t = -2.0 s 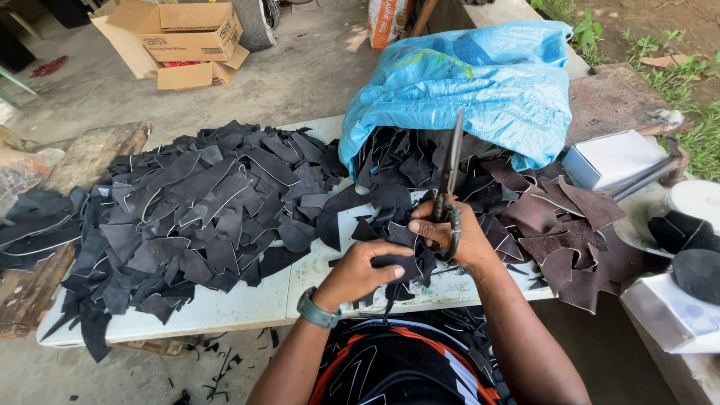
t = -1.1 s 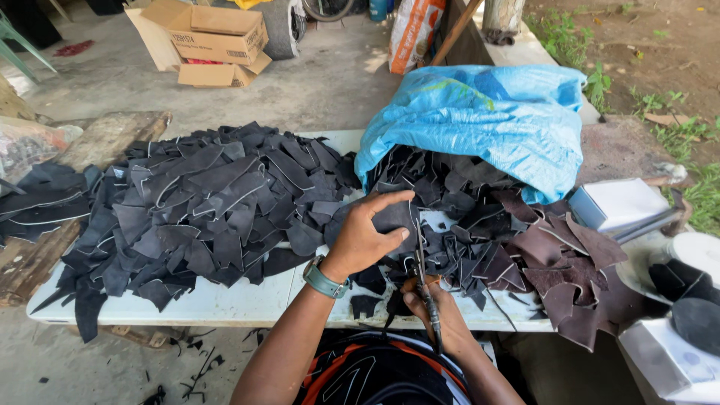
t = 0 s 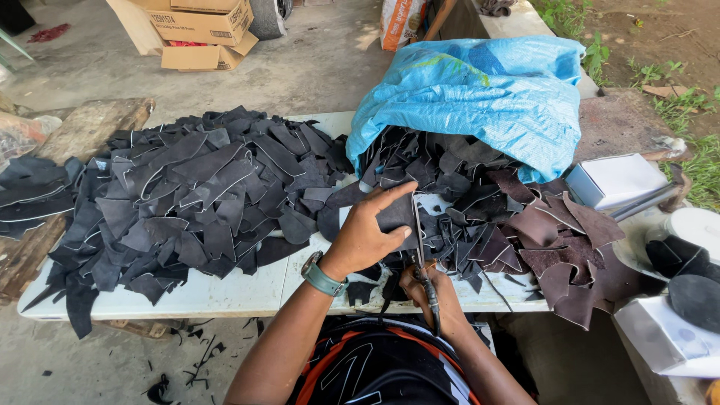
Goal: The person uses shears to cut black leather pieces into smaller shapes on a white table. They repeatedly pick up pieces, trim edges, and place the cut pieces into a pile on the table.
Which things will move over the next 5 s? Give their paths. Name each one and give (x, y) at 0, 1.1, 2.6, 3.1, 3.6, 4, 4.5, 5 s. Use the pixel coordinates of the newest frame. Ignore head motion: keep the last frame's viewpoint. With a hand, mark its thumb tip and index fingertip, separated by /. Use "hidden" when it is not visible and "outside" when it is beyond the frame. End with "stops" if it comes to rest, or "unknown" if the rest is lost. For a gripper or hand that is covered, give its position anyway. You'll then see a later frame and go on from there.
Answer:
large metal shears: (422, 264) (423, 260) (430, 265) (433, 262) (464, 246) (466, 245) (460, 250) (455, 252)
angular black leather piece: (395, 210) (401, 221) (409, 231) (415, 243) (248, 143) hidden hidden hidden
curved black leather piece: (336, 206) (336, 206) (336, 206) (336, 206) (336, 206) (341, 200) (348, 204) (310, 201)
left hand: (406, 228)/(412, 179) (414, 237)/(409, 192) (422, 242)/(415, 200) (426, 256)/(422, 213) (267, 151)/(238, 124) (340, 204)/(333, 192) (346, 201)/(343, 202) (299, 206)/(261, 158)
right hand: (408, 280)/(408, 289) (412, 279)/(408, 281) (412, 275)/(410, 287) (416, 279)/(413, 289) (442, 262)/(439, 278) (443, 259)/(440, 275) (437, 265)/(433, 282) (432, 268)/(430, 284)

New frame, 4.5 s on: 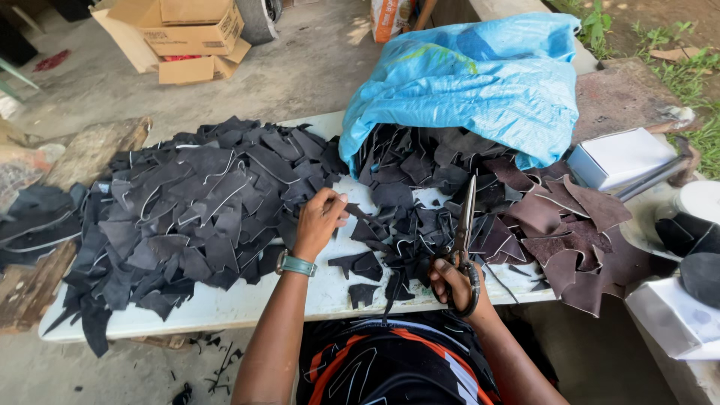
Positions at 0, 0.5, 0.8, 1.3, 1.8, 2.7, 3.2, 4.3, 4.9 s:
large metal shears: (462, 243) (458, 245) (445, 252) (424, 246) (423, 249) (418, 265) (425, 265) (457, 246) (471, 239)
curved black leather piece: (341, 207) (299, 209) (336, 197) (389, 214) (381, 207) (383, 217) (394, 230) (221, 170) hidden
left hand: (345, 202)/(342, 203) (296, 211)/(254, 168) (335, 198)/(310, 161) (385, 217)/(373, 209) (378, 211)/(361, 194) (397, 229)/(396, 196) (409, 244)/(408, 210) (259, 173)/(233, 153) (353, 259)/(347, 241)
right hand: (440, 260)/(438, 277) (435, 263)/(435, 279) (426, 270)/(424, 285) (408, 259)/(398, 262) (406, 268)/(407, 289) (404, 281)/(407, 293) (407, 278)/(408, 287) (434, 262)/(434, 279) (445, 252)/(444, 269)

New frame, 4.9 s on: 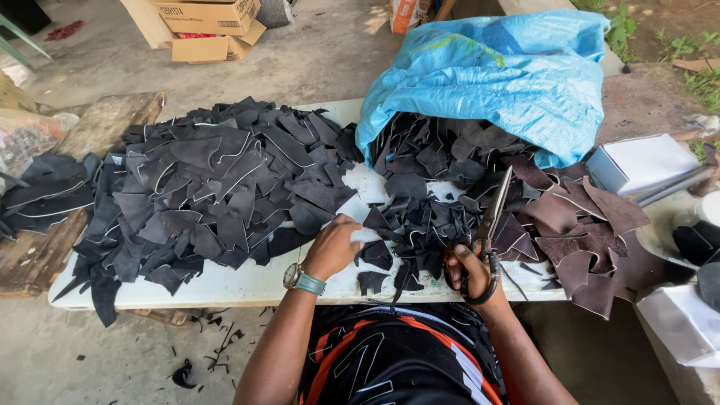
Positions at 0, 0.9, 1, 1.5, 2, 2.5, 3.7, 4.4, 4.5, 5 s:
large metal shears: (486, 234) (484, 214) (483, 213) (493, 215) (489, 215) (417, 261) (436, 255) (425, 253) (423, 251) (429, 252)
pronged black leather piece: (375, 253) (420, 224) (425, 219) (429, 209) (416, 210) (383, 166) (400, 185) (404, 192) (402, 190) (417, 207)
left hand: (363, 245)/(359, 226) (408, 224)/(411, 210) (417, 232)/(416, 214) (418, 232)/(417, 224) (409, 226)/(410, 208) (389, 177)/(373, 159) (401, 205)/(402, 176) (407, 213)/(413, 176) (408, 213)/(412, 175) (420, 226)/(425, 190)
right hand: (459, 246)/(455, 262) (427, 237)/(428, 234) (427, 234)/(430, 229) (466, 226)/(434, 241) (449, 231)/(439, 232) (403, 277)/(394, 278) (419, 270)/(410, 273) (411, 276)/(409, 281) (411, 279)/(408, 282) (414, 273)/(410, 275)

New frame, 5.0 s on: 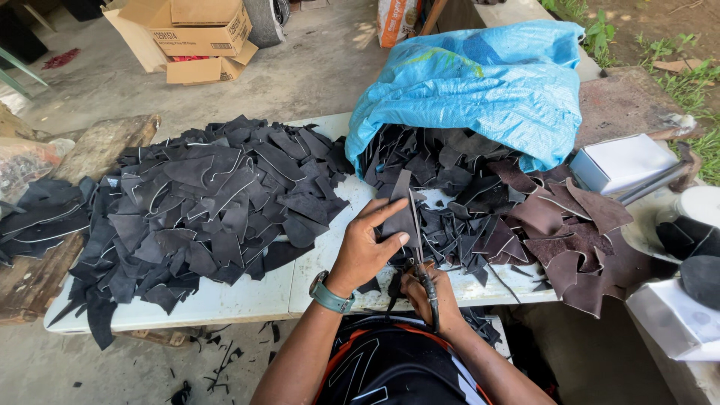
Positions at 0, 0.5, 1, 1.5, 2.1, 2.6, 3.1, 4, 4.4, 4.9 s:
large metal shears: (420, 259) (427, 260) (433, 260) (447, 245) (478, 238) (477, 239) (537, 225) (479, 208) (473, 203) (464, 212)
pronged black leather piece: (399, 216) (409, 233) (413, 241) (297, 174) (203, 162) hidden hidden hidden hidden hidden
short textured black leather strip: hidden hidden hidden hidden hidden hidden hidden (386, 187) (400, 193) (405, 212)
left hand: (405, 234)/(407, 198) (412, 248)/(414, 208) (418, 260)/(418, 211) (305, 185)/(291, 156) (211, 165)/(200, 157) (356, 235)/(346, 230) (440, 309)/(439, 298) (388, 200)/(382, 183) (406, 226)/(406, 196) (401, 229)/(411, 201)
right hand: (406, 281)/(403, 283) (413, 282)/(409, 287) (414, 276)/(417, 282) (426, 262)/(428, 278) (453, 253)/(452, 270) (452, 252)/(450, 268) (506, 241)/(505, 257) (433, 226)/(437, 215) (415, 228)/(420, 216) (420, 244)/(422, 230)

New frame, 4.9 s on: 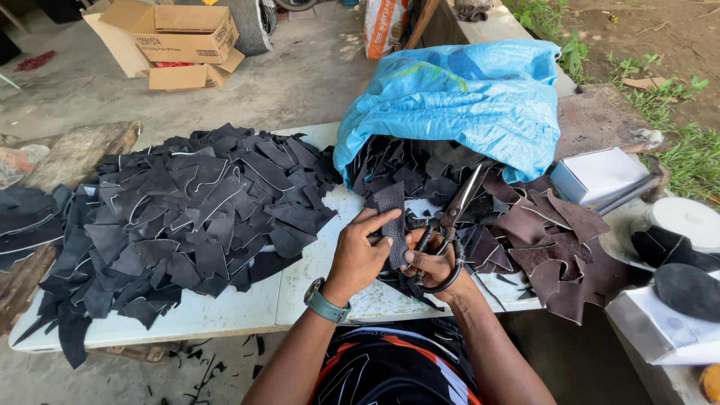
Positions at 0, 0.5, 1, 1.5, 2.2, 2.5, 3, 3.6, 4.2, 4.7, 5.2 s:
large metal shears: (449, 222) (468, 241) (508, 241) (510, 243) (481, 222) (473, 222) (412, 274) (412, 270) (416, 266) (422, 264) (479, 243)
short textured black leather strip: (391, 223) (318, 245) (286, 238) hidden hidden hidden hidden hidden hidden hidden hidden
rounded black leather piece: (379, 204) (379, 204) (379, 204) (390, 192) (414, 216) (405, 219) (369, 208) (373, 215) (382, 227) (395, 243) (258, 235)
left hand: (389, 239)/(397, 211) (310, 270)/(322, 255) (318, 250)/(315, 239) (403, 212)/(409, 205) (396, 227)/(382, 199) (389, 225)/(378, 183) (379, 219)/(372, 191) (386, 230)/(379, 197) (394, 240)/(391, 207) (404, 253)/(404, 218) (269, 245)/(262, 217)
right hand: (407, 254)/(408, 240) (421, 272)/(425, 263) (476, 254)/(471, 260) (474, 255)/(469, 262) (434, 233)/(431, 236) (424, 233)/(424, 236) (401, 297)/(400, 291) (398, 291)/(402, 302) (401, 290)/(400, 295) (406, 284)/(402, 290) (455, 259)/(452, 272)

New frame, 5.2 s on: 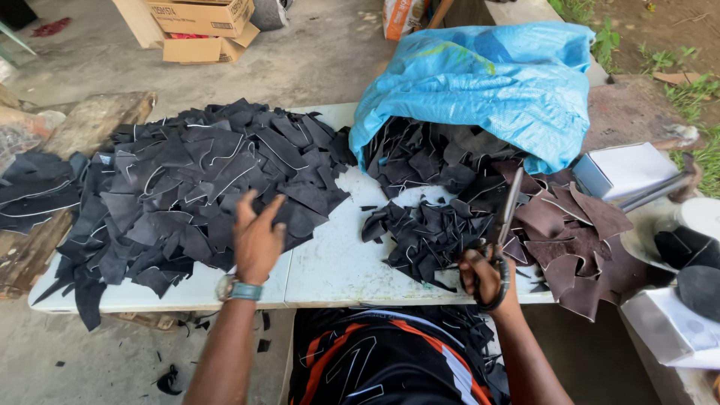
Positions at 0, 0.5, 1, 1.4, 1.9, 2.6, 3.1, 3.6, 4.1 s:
large metal shears: (498, 239) (509, 237) (471, 242) (473, 236) (488, 217) (465, 232) (455, 243) (456, 246) (542, 211)
rounded black leather piece: (276, 214) (290, 243) stops
long black leather strip: (377, 223) (383, 225) (374, 241) (380, 229) (416, 231) (403, 223) (395, 223) (398, 220) (419, 210)
left hand: (284, 225)/(279, 196) (382, 230)/(371, 227) (381, 239)/(364, 227) (391, 224)/(383, 218) (407, 205)/(414, 205) (393, 183)/(400, 181) (382, 180)/(372, 158) (385, 175)/(372, 144) (367, 191)/(358, 181)
right hand: (472, 254)/(468, 266) (482, 252)/(475, 266) (439, 258)/(441, 267) (428, 260)/(438, 254) (429, 238)/(431, 225) (421, 253)/(420, 252) (416, 267)/(414, 266) (417, 271)/(416, 272) (480, 233)/(487, 220)

